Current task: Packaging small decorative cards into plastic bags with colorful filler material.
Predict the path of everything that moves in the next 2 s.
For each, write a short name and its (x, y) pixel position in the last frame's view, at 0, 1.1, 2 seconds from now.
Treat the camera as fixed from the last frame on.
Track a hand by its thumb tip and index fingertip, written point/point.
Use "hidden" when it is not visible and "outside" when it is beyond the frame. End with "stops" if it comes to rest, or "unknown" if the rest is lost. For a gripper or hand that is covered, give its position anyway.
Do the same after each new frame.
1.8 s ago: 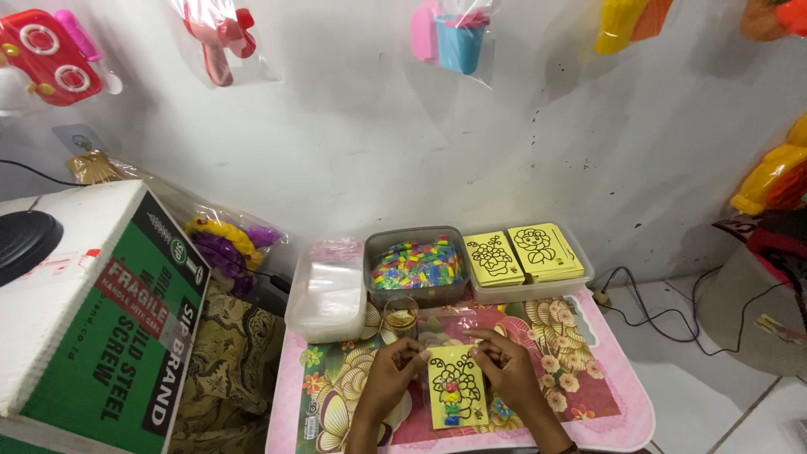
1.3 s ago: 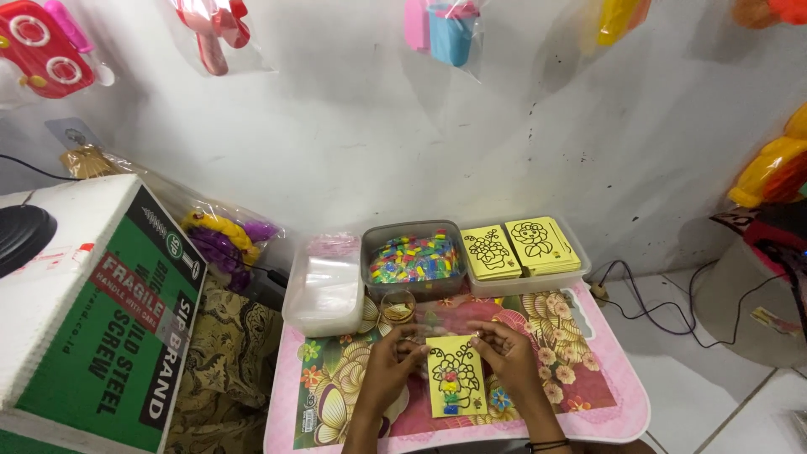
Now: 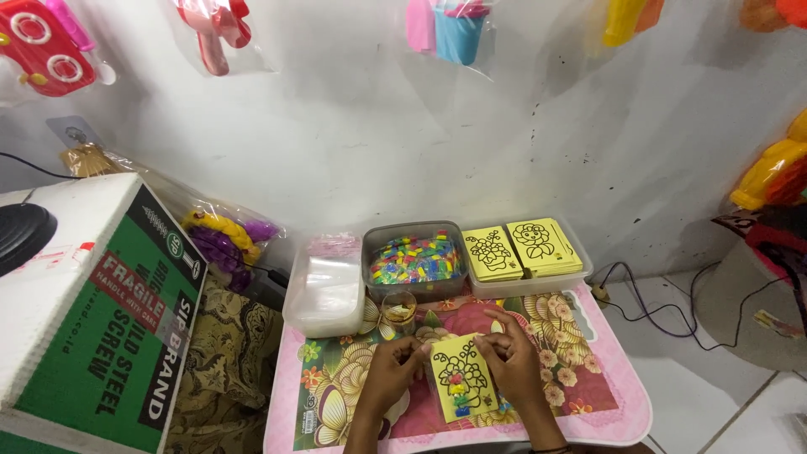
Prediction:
right hand: (477, 340)/(482, 313) (455, 372)/(457, 318) (468, 360)/(463, 319)

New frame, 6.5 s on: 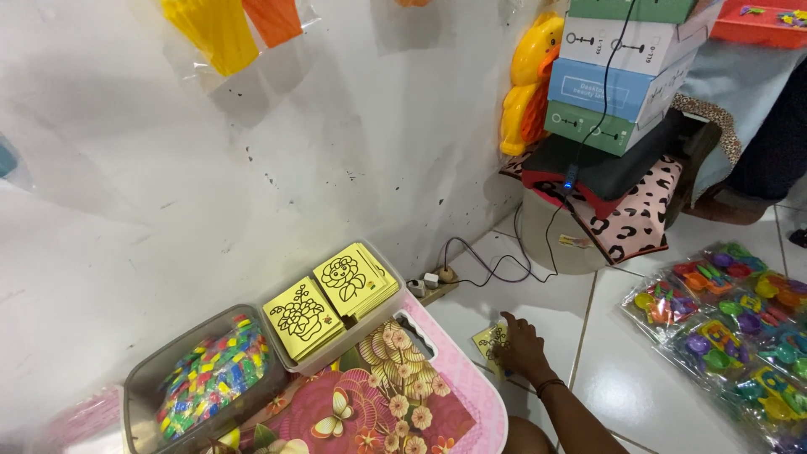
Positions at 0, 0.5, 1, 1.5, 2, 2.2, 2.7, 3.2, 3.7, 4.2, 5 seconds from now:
bagged yellow flower card with colorful filler: (493, 344) (503, 396) stops
right hand: (495, 349)/(502, 314) (494, 308)/(510, 275) (327, 421)/(333, 386) (321, 426)/(326, 395) (319, 432)/(318, 416) (318, 434)/(318, 424) (317, 434)/(322, 431) (317, 434)/(321, 433) (302, 438)/(296, 442) (316, 444)/(310, 438) (319, 424)/(319, 421)

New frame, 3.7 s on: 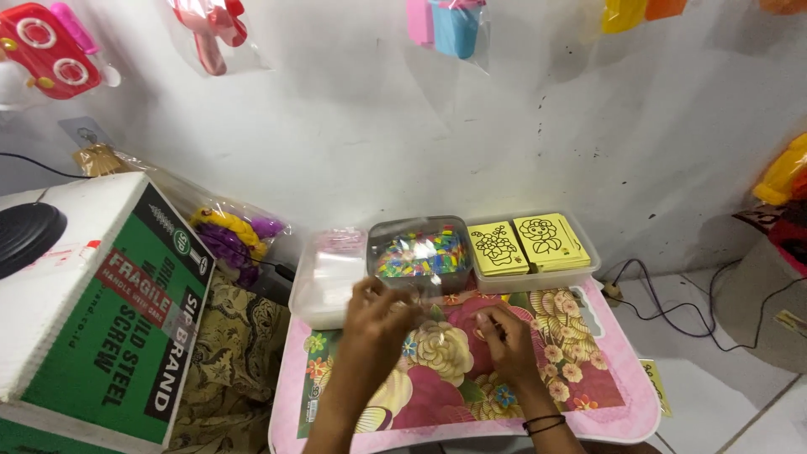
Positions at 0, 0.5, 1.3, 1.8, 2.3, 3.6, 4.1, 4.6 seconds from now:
clear plastic bag: (414, 275) (474, 352) (458, 337) (455, 332) (458, 335) (456, 341) stops
left hand: (410, 316)/(418, 310) (457, 385)/(461, 381) (423, 342)/(424, 356) (429, 338)/(433, 330) (429, 340)/(430, 349) (422, 342)/(426, 344) stops
right hand: (480, 316)/(468, 319) (476, 331)/(472, 326) (484, 319)/(484, 317) (492, 315)/(487, 312) (500, 319)/(494, 318) (533, 276)/(536, 274) (560, 264)/(532, 243) (588, 229)/(557, 204)

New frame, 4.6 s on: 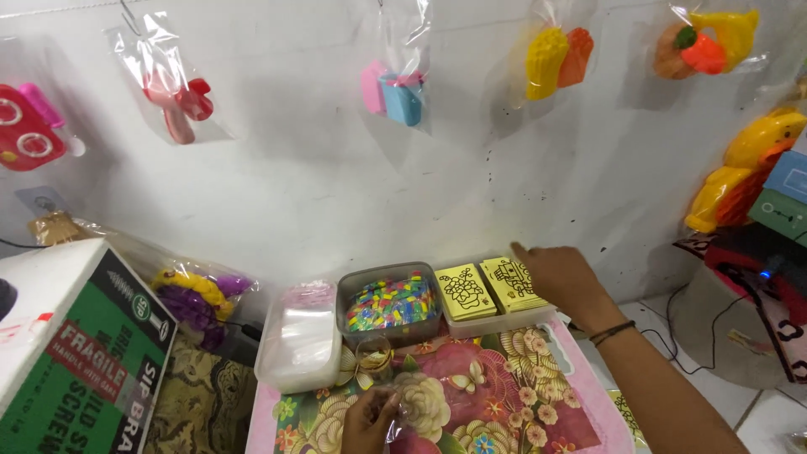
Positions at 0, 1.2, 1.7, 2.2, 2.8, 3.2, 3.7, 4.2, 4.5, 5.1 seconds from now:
clear plastic bag: (429, 393) (424, 385) (424, 390) (423, 393) (427, 401) (429, 397) (431, 398) (436, 400) (439, 401) (445, 399)
yellow smiling sunflower card: hidden (498, 368) (506, 373) (503, 363) (501, 370) (494, 379) (493, 383) (487, 391) (487, 397) (463, 396)
right hand: (545, 270)/(515, 248) (506, 372)/(521, 350) (520, 366)/(526, 345) (508, 373)/(540, 340) (514, 375)/(532, 346) (510, 375)/(519, 345) (506, 373)/(515, 346) (490, 384)/(503, 350) (473, 397)/(501, 354) (486, 392)/(498, 349)

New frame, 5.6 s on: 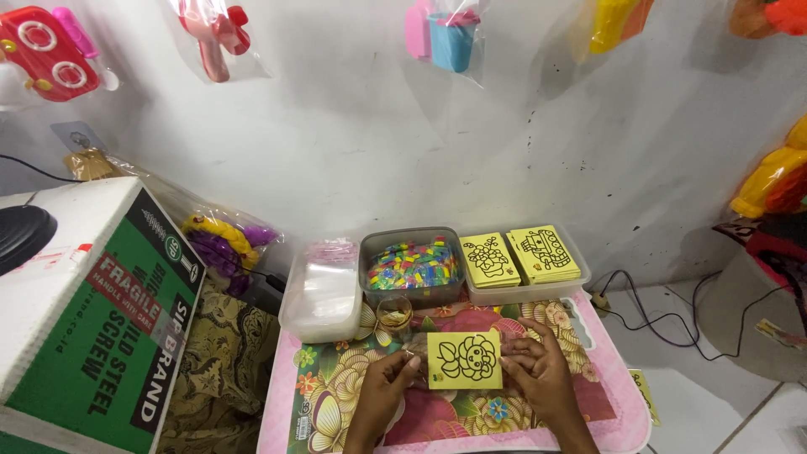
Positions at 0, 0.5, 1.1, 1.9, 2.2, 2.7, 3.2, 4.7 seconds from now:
clear plastic bag: (464, 361) (458, 363) (453, 367) (452, 368) (453, 369) (447, 370) (443, 361) (436, 355)
yellow smiling sunflower card: (464, 361) (450, 363) (442, 368) (440, 368) (439, 369) (432, 371) (428, 362) (424, 356)
yellow flower bouquet card: (488, 259) (488, 259) (488, 259) (488, 259) (488, 259) (488, 259) (488, 259) (519, 254)
left hand: (420, 359)/(428, 368) (425, 366)/(420, 352) (425, 365)/(419, 346) (422, 365)/(411, 342) (421, 366)/(406, 339) (422, 367)/(413, 338) (414, 362)/(410, 337) (409, 356)/(404, 333)
right hand: (502, 361)/(519, 321) (498, 368)/(504, 328) (487, 378)/(492, 334) (495, 372)/(506, 320) (491, 379)/(498, 324) (487, 386)/(486, 331) (516, 355)/(521, 324) (556, 277)/(534, 255)

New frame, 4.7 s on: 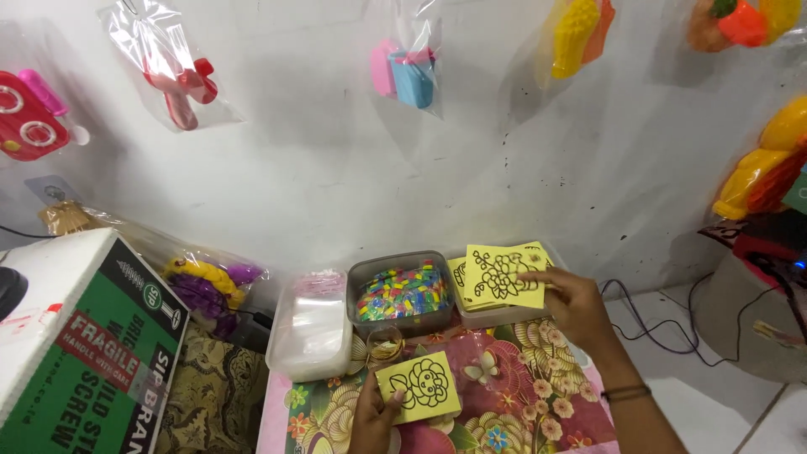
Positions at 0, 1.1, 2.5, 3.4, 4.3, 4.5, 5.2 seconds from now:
yellow flower bouquet card: (504, 276) (511, 349) (519, 348) (480, 275) (465, 282) stops
right hand: (544, 297)/(519, 276) (522, 354)/(540, 336) (535, 360)/(558, 351) (469, 279)/(470, 274) (427, 281)/(409, 272) (383, 298)/(378, 294) (363, 330)/(369, 315)

